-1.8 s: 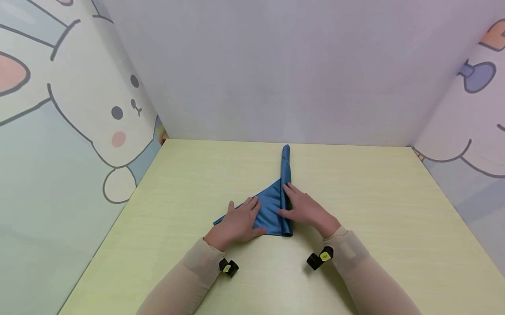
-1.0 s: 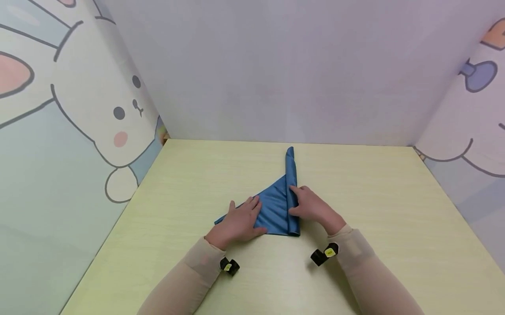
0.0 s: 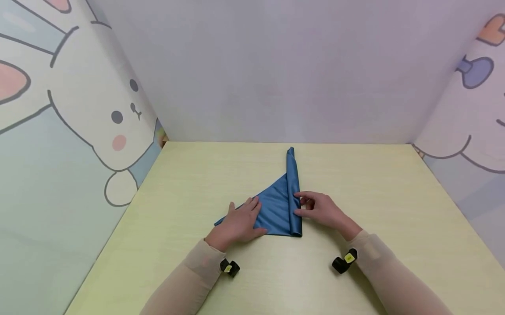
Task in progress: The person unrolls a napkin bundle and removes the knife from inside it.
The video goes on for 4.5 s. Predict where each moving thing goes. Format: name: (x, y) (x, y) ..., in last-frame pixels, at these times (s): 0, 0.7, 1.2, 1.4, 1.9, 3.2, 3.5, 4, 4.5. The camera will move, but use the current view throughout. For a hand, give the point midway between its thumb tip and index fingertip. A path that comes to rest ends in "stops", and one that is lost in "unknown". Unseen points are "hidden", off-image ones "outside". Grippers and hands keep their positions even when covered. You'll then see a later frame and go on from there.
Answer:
blue cloth napkin: (278, 205) (278, 202) (268, 201) (261, 201) (249, 200) (245, 195) stops
right hand: (296, 206) (293, 203) (281, 203) (273, 202) (260, 200) (249, 196) (252, 196) (255, 194) (259, 193)

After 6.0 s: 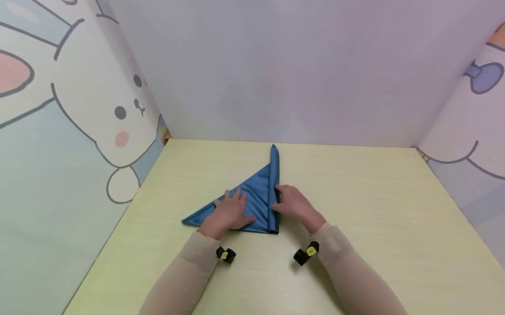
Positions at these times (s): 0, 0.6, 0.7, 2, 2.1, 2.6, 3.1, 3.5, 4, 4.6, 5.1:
right hand: (275, 197) (267, 197) (264, 199) (269, 199) (270, 199) (274, 198) (278, 198) (281, 197) (286, 198) (291, 198) (277, 203)

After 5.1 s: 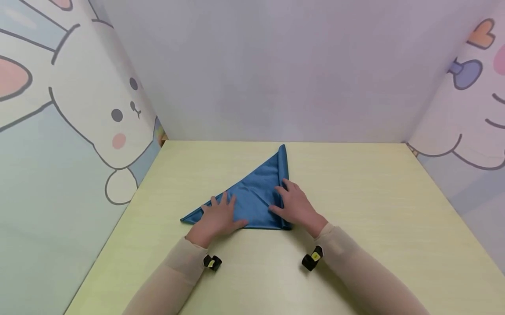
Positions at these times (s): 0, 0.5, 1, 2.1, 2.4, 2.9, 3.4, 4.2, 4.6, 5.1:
blue cloth napkin: (254, 196) (252, 197) (251, 198) (254, 198) (254, 198) (250, 198) (248, 198) (246, 188) stops
right hand: (274, 199) (276, 200) (277, 200) (288, 198) (289, 199) (288, 199) (286, 198) (274, 201) stops

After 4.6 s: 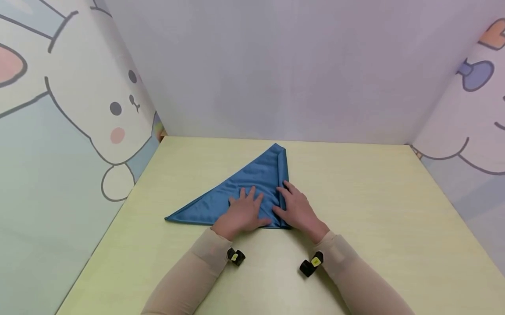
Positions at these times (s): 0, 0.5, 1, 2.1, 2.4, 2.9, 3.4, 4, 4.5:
blue cloth napkin: (248, 186) (249, 187) (249, 186) (255, 187) (257, 187) (258, 187) (257, 193) stops
right hand: (276, 199) (279, 199) (284, 198) (297, 197) (299, 198) (301, 199) (291, 195) (290, 198) (293, 198)

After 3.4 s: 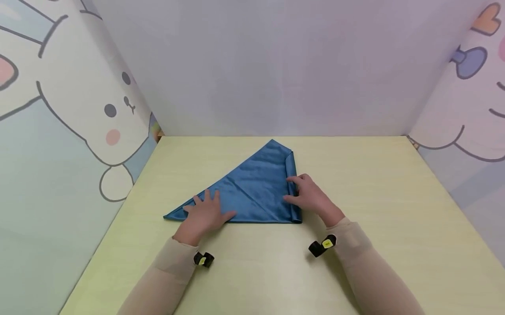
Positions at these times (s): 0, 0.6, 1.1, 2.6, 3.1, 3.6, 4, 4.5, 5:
left hand: (226, 202) (225, 204) (225, 204) (225, 203) (229, 201) (285, 205) stops
right hand: (286, 190) (286, 193) (289, 194) (305, 198) (303, 194) (297, 194) (298, 194) (301, 192) (304, 191)

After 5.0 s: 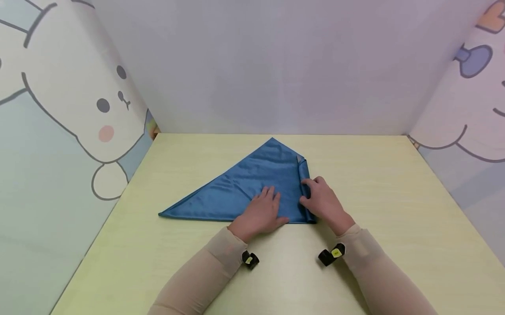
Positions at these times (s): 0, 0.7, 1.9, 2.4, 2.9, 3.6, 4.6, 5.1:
table knife: hidden (306, 158) (310, 163) (311, 162) (312, 162) (311, 161) (318, 165) (319, 165)
right hand: (304, 191) (312, 189) (323, 192) (313, 197) (312, 201) (318, 197) (328, 197) (333, 197)

